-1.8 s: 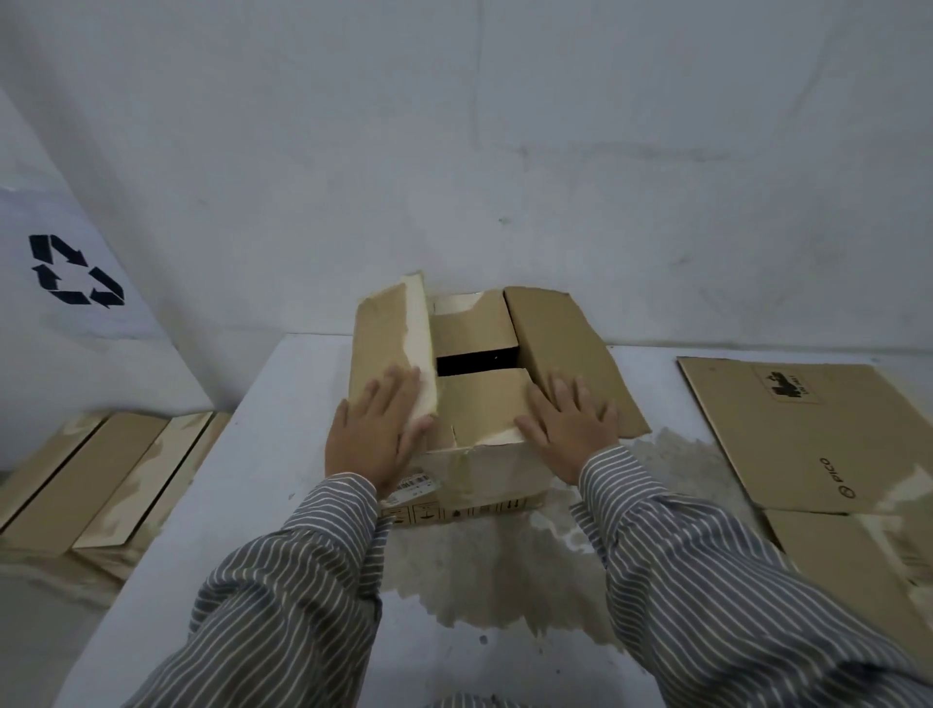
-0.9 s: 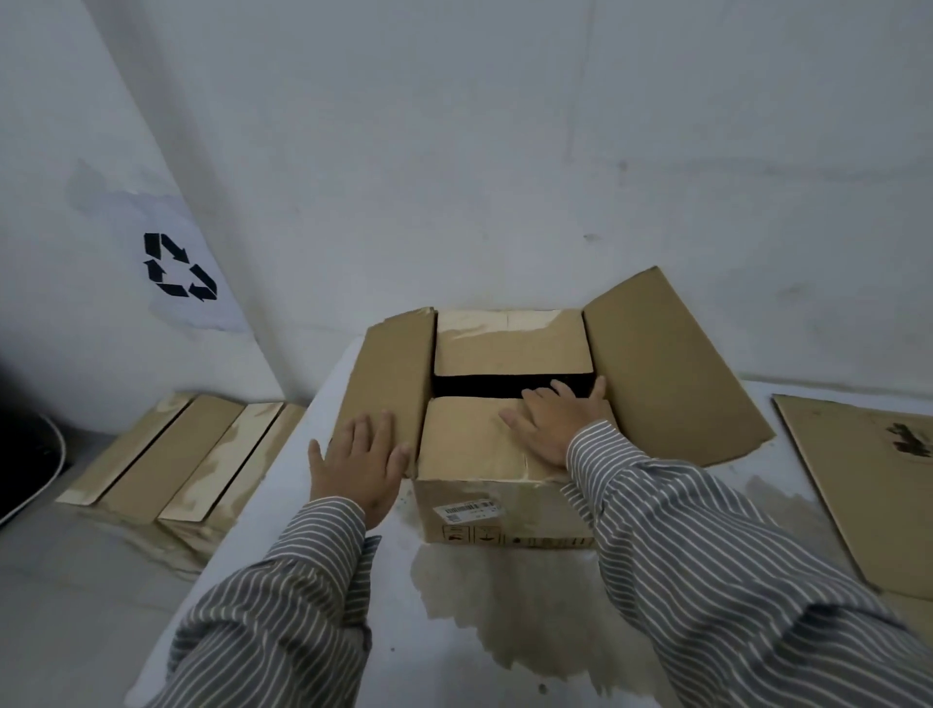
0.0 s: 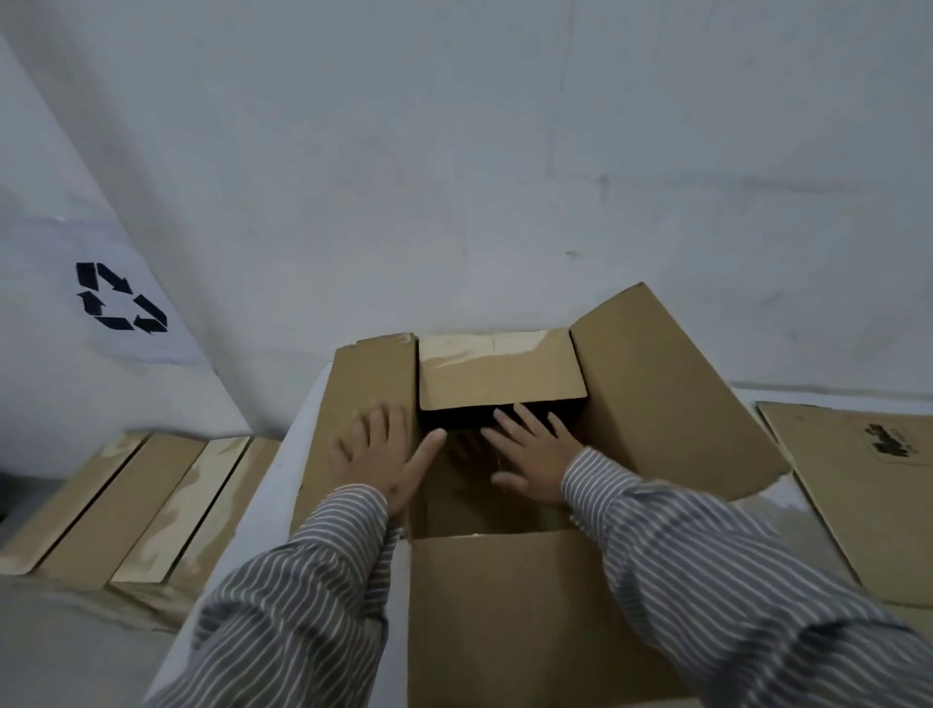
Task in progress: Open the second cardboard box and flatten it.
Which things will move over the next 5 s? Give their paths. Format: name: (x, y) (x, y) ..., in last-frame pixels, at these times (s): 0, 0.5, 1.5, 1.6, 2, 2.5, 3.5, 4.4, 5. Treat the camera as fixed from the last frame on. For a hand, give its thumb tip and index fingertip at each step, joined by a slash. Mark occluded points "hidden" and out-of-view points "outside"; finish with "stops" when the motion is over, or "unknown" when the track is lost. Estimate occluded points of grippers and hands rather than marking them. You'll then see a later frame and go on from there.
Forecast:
cardboard box with PICO logo and barcode label: (503, 467) (501, 466) (503, 507) (505, 504) (502, 501) (501, 505) (480, 463) (600, 483) (599, 503)
left hand: (442, 427)/(393, 396) (448, 448)/(394, 389) (442, 482)/(391, 413) (443, 483)/(394, 414) (442, 498)/(397, 422) (362, 466)/(335, 450) (362, 368)/(388, 364) (514, 416)/(495, 416) (451, 376)/(399, 325)
right hand: (493, 471)/(488, 424) (498, 429)/(505, 375) (504, 413)/(499, 358) (504, 382)/(506, 327) (481, 369)/(501, 339) (398, 429)/(420, 381) (445, 353)/(466, 318) (627, 436)/(632, 382) (661, 410)/(663, 363)

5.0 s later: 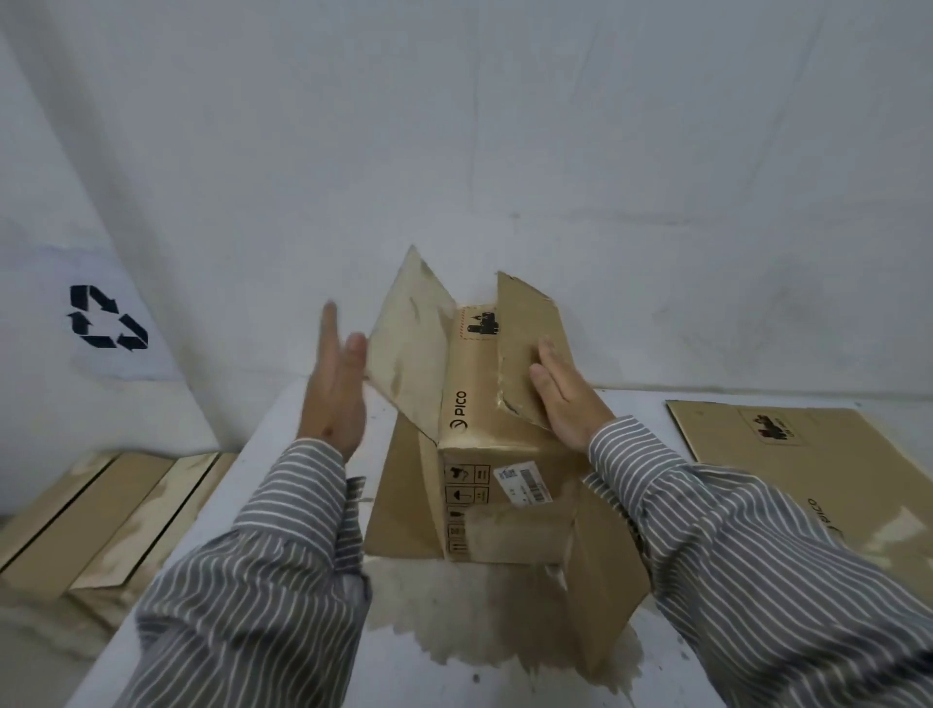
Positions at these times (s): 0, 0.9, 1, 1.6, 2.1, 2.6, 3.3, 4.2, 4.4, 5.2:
cardboard box with PICO logo and barcode label: (493, 445) (499, 430) (496, 429) (484, 420) (501, 402) (495, 394) (500, 401) (505, 426) (488, 533) (488, 506)
left hand: (355, 319)/(329, 299) (491, 401)/(465, 347) (482, 419)/(447, 367) (427, 464)/(425, 402) (511, 455)/(503, 406) (507, 447)/(498, 415) (498, 415)/(482, 383) (493, 425)/(488, 402) (472, 514)/(471, 476) (484, 446)/(472, 425)
right hand: (530, 366)/(540, 338) (519, 350)/(532, 318) (526, 347)/(537, 318) (517, 337)/(530, 312) (519, 335)/(531, 310) (504, 367)/(500, 353) (519, 376)/(540, 365) (500, 416)/(530, 384) (498, 493)/(519, 458) (495, 449)/(512, 426)

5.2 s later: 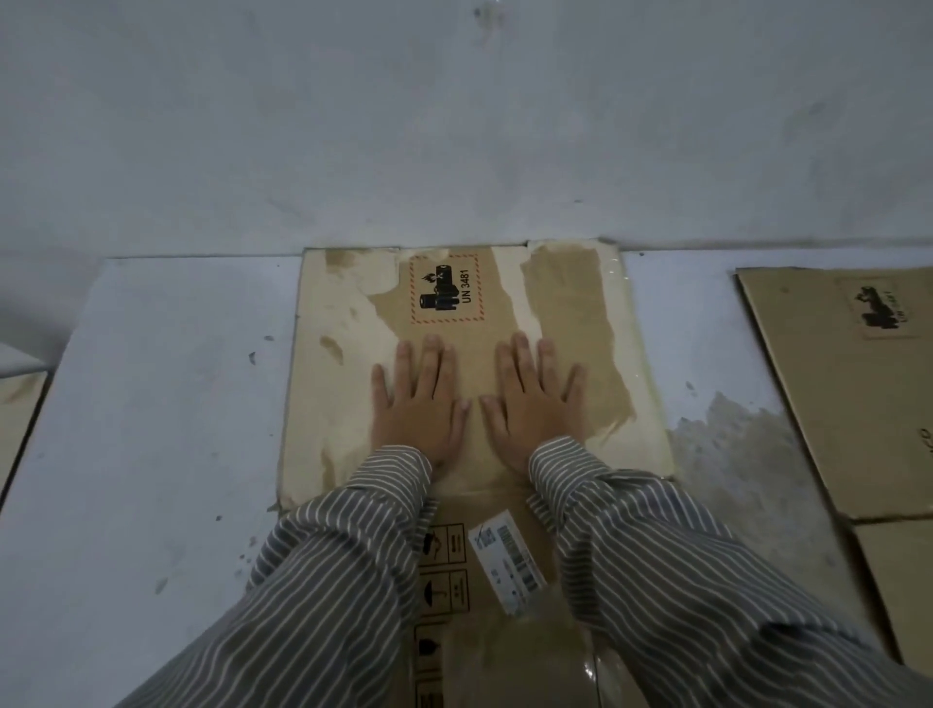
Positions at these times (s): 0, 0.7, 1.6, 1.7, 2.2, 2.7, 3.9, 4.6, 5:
cardboard box with PICO logo and barcode label: (478, 482) (487, 528) (496, 559) (494, 549) (500, 556) (553, 700) outside outside outside
left hand: (468, 393)/(442, 339) (458, 548)/(426, 498) (401, 551)/(343, 499) (357, 514)/(298, 471) (299, 504)/(270, 467) (293, 544)/(269, 453) outside (896, 532)/(836, 479) (875, 532)/(823, 479)
right hand: (484, 388)/(507, 337) (508, 525)/(521, 453) (586, 528)/(615, 473) (624, 499)/(671, 451) (640, 474)/(693, 438) (771, 517)/(811, 462) outside outside outside

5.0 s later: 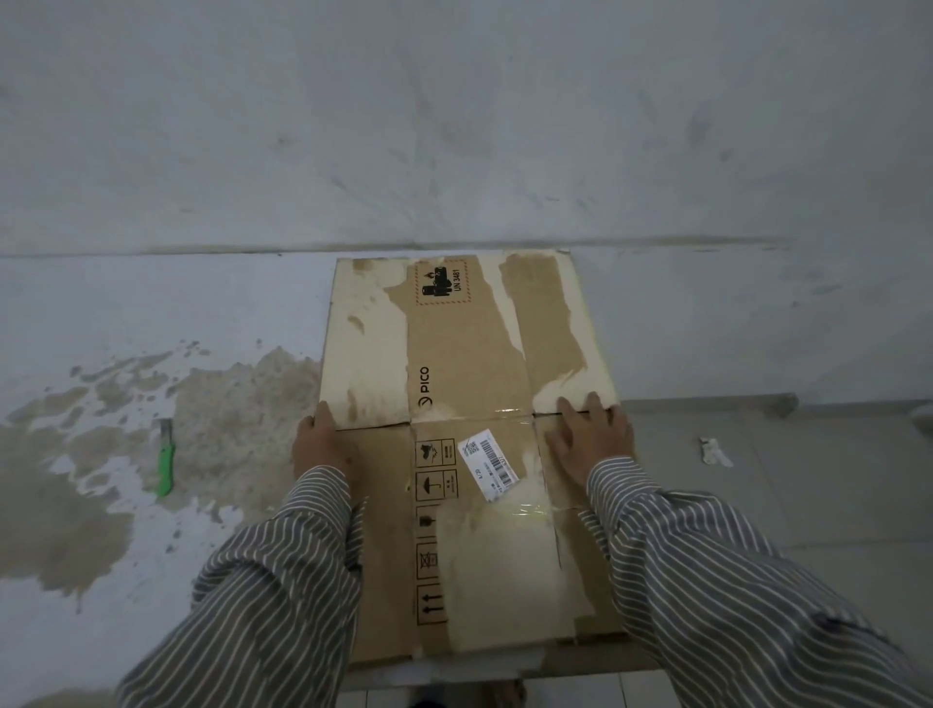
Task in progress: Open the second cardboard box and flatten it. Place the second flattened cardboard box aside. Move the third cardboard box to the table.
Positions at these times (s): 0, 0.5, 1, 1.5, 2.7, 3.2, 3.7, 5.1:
cardboard box with PICO logo and barcode label: (471, 435) (463, 432) (434, 419) stops
left hand: (339, 443)/(319, 406) (400, 443)/(374, 397) outside outside outside outside outside outside
right hand: (549, 429)/(564, 396) (475, 445)/(488, 398) (96, 545)/(81, 483) outside outside outside outside outside

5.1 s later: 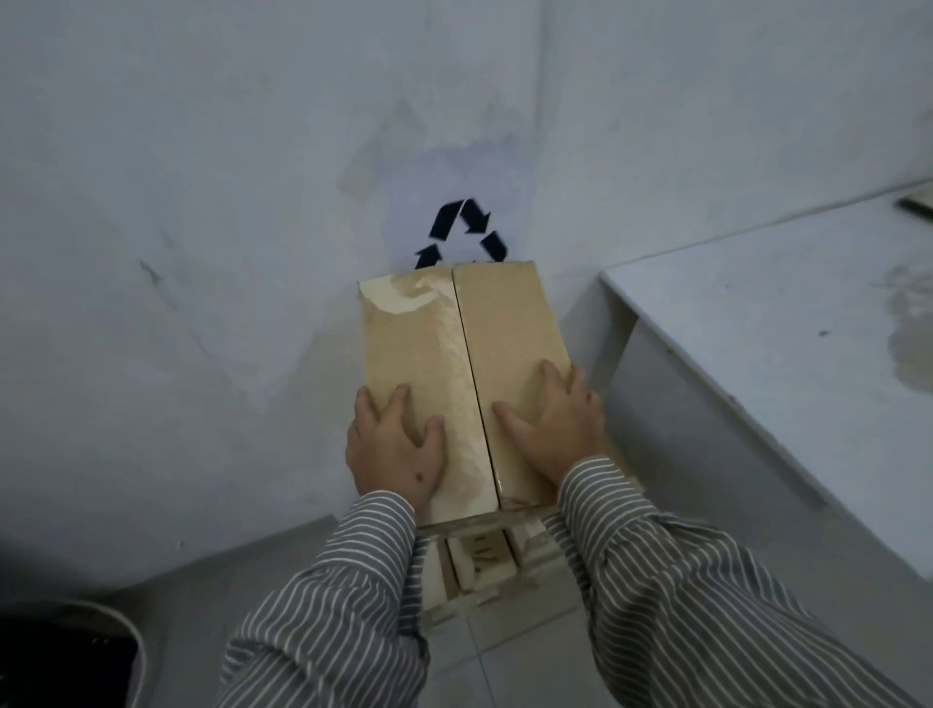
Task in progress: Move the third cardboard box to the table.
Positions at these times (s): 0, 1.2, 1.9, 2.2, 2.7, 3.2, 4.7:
taped cardboard box: (469, 394) outside outside outside outside outside (909, 239)
left hand: (435, 415)/(399, 383) outside outside outside outside outside/(922, 207) outside/(925, 218)
right hand: (497, 398)/(546, 358) outside outside outside outside outside outside

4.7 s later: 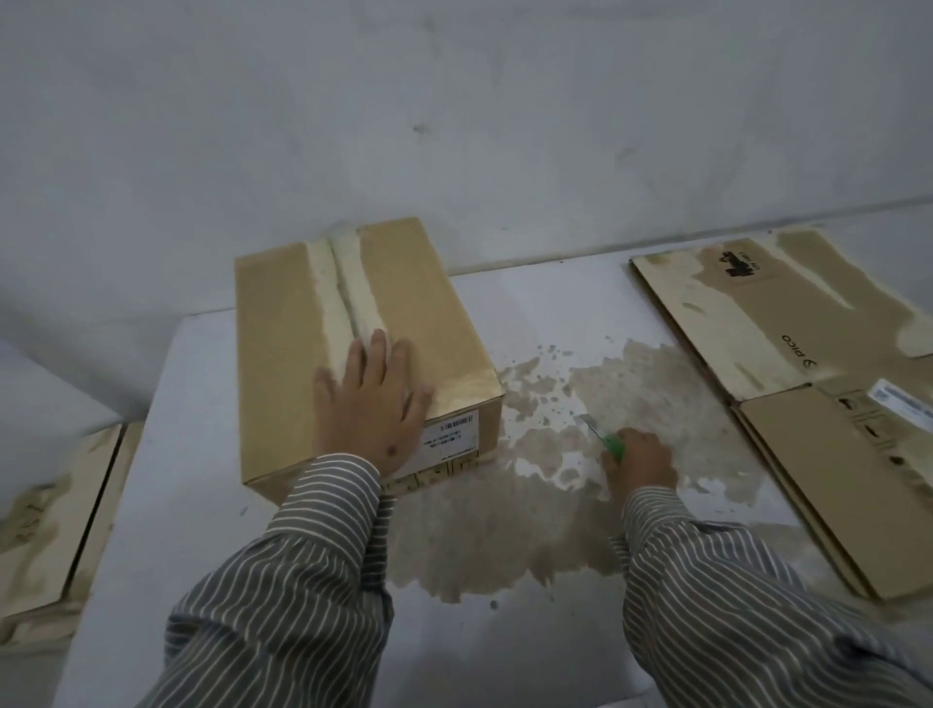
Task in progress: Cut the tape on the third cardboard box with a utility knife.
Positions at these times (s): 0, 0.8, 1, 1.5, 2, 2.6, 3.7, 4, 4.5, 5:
green utility knife: (608, 441) (483, 266) (376, 223) (328, 234) (327, 236) (323, 238) (340, 295) (349, 314) (371, 376) (392, 431)
left hand: (425, 378)/(398, 330) (320, 309)/(306, 283) (308, 278)/(290, 248) (328, 271)/(309, 238) (327, 270)/(311, 240) (326, 271)/(311, 240) (323, 308)/(305, 273) (329, 346)/(310, 306) stops
right hand: (612, 449)/(623, 441) (494, 281)/(493, 276) (383, 225)/(385, 234) (340, 237)/(336, 238) (337, 238)/(337, 242) (337, 243)/(340, 248) (347, 290)/(347, 295) (355, 310)/(356, 317) (369, 372)/(369, 378) (389, 424)/(386, 423)

